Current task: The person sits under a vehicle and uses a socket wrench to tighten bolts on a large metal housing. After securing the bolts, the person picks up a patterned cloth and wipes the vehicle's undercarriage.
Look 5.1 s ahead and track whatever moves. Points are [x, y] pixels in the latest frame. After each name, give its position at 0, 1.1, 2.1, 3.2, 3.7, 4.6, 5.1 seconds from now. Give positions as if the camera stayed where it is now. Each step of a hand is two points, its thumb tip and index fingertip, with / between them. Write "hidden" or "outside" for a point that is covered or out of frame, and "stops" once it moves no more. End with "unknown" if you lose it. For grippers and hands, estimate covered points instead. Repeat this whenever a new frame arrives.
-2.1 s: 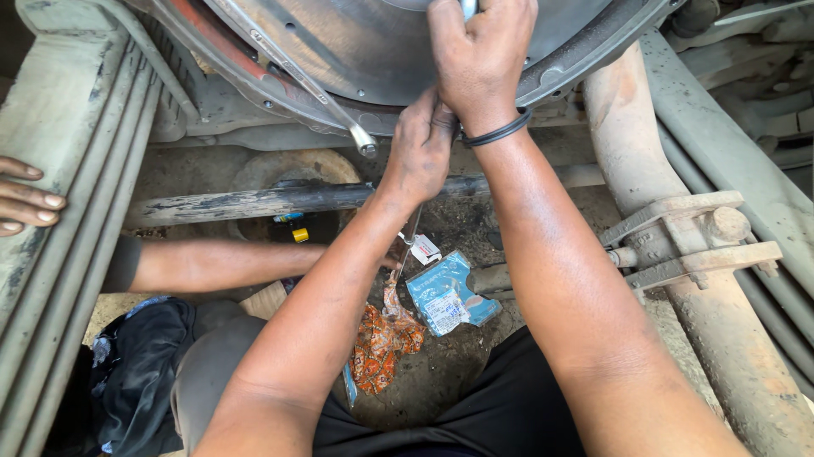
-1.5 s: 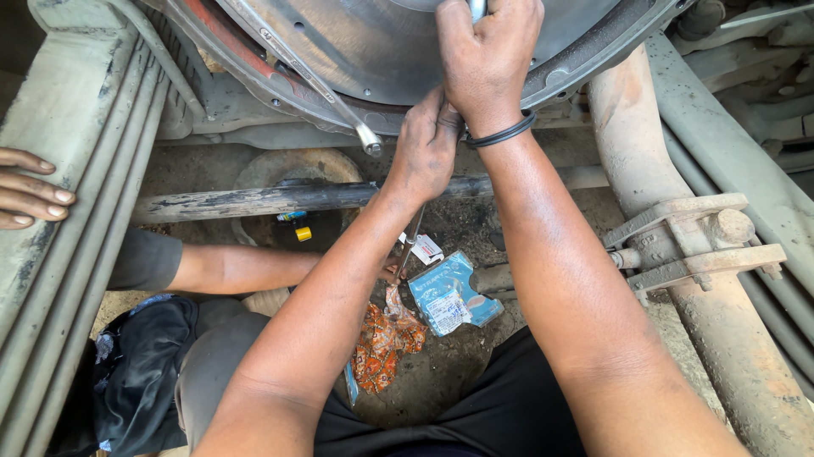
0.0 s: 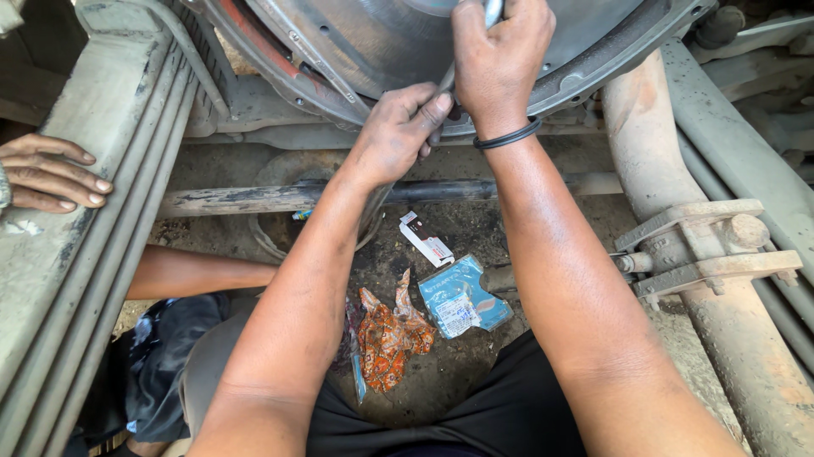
long-handled steel socket wrench: [417, 124] [475, 117] [444, 116] [403, 117] [467, 130] [457, 127] [455, 126]
left hand: [448, 96]/[441, 123] [501, 80]/[510, 76] [487, 69]/[491, 80] [448, 94]/[433, 96] [480, 116]/[480, 116] [481, 104]/[472, 104] [482, 105]/[473, 105]
right hand: outside/[488, 26] outside/[532, 11] outside/[518, 8] outside outside/[522, 15] outside/[521, 23] outside/[522, 22]

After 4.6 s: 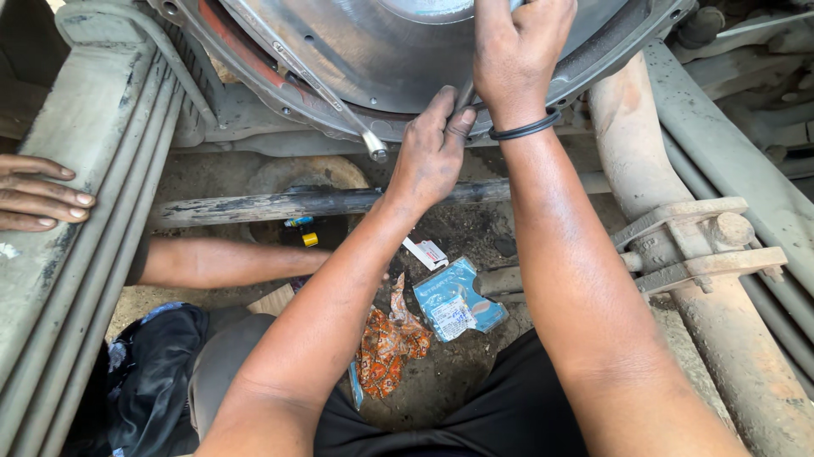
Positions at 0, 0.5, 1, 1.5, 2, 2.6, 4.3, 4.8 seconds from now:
long-handled steel socket wrench: [446, 129] [444, 128] [440, 128] [421, 127] [412, 126] [421, 127] [415, 112] [411, 114]
left hand: [469, 106]/[461, 106] [470, 107]/[462, 107] [468, 106]/[458, 109] [456, 102]/[444, 109] [450, 99]/[437, 109] [452, 105]/[443, 111] [457, 76]/[449, 86] [453, 78]/[443, 95]
right hand: outside/[507, 26] outside/[507, 24] outside/[505, 21] outside/[506, 11] outside/[505, 11] outside/[515, 12] unknown

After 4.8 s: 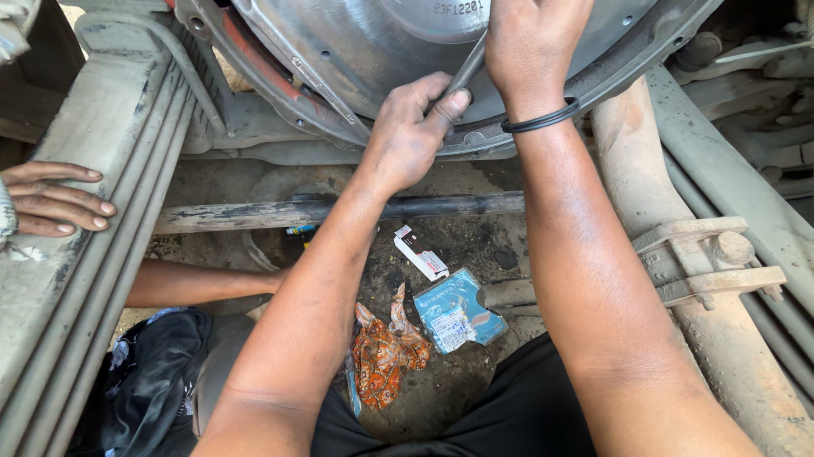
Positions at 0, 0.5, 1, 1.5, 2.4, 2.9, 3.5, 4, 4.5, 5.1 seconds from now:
long-handled steel socket wrench: [425, 127] [416, 127] [387, 128] [352, 126] [483, 148] [450, 140] [446, 137] stops
left hand: [468, 93]/[457, 109] [465, 91]/[454, 105] [445, 93]/[427, 112] [422, 87]/[397, 85] [497, 135]/[500, 129] [482, 123]/[480, 121] [479, 114]/[474, 110] [480, 113]/[475, 114] [480, 113]/[468, 123] [483, 114]/[472, 120]
right hand: outside outside outside/[504, 9] outside outside unknown

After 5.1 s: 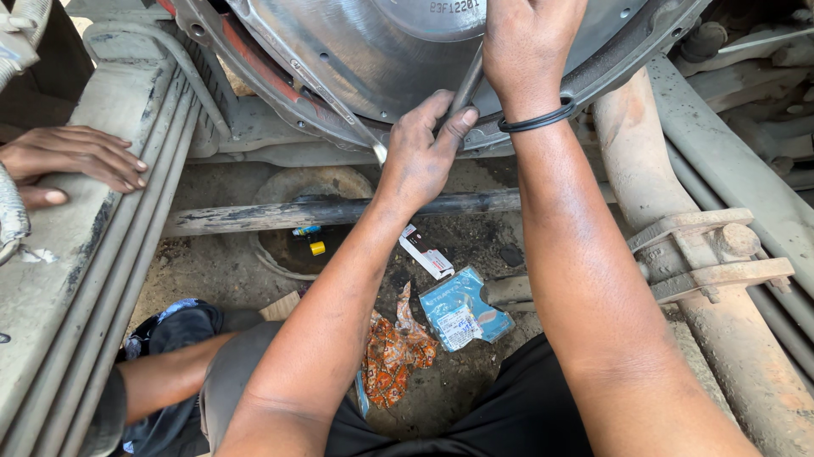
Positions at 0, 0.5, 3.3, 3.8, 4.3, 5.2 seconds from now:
long-handled steel socket wrench: [439, 135] [426, 133] [473, 140] stops
left hand: [476, 110]/[466, 117] [467, 108]/[458, 112] [502, 108]/[488, 126] [501, 106]/[489, 128] [498, 104]/[487, 119] [499, 108]/[488, 120]

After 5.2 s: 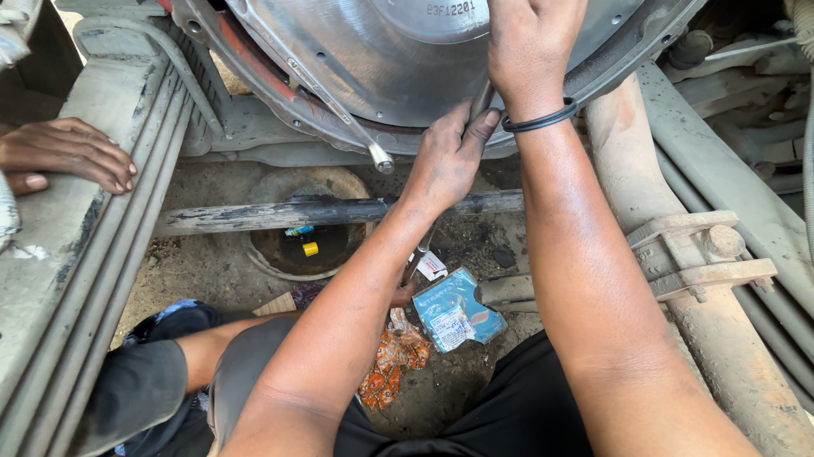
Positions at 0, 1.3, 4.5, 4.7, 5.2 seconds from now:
long-handled steel socket wrench: [467, 140] [433, 137] [376, 133] [370, 132] [358, 135]
left hand: [496, 109]/[484, 122] [470, 107]/[449, 126] [419, 92]/[398, 121] [417, 89]/[396, 120] [411, 88]/[382, 119]
right hand: outside/[501, 3] outside/[503, 12] outside outside unknown

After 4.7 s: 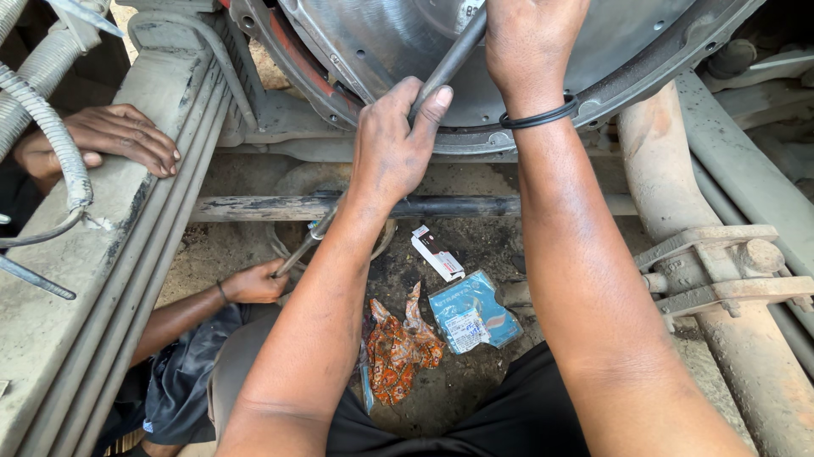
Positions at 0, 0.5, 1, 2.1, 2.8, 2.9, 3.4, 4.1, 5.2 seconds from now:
long-handled steel socket wrench: [399, 128] [387, 130] [439, 136] [412, 140] [395, 138] [391, 136] [386, 136] [377, 134] [428, 202]
left hand: [449, 86]/[426, 117] [442, 86]/[411, 116] [468, 115]/[448, 129] [443, 105]/[428, 117] [434, 104]/[415, 122] [431, 104]/[412, 126] [431, 102]/[406, 126] [426, 99]/[403, 130] [477, 192]/[444, 193]

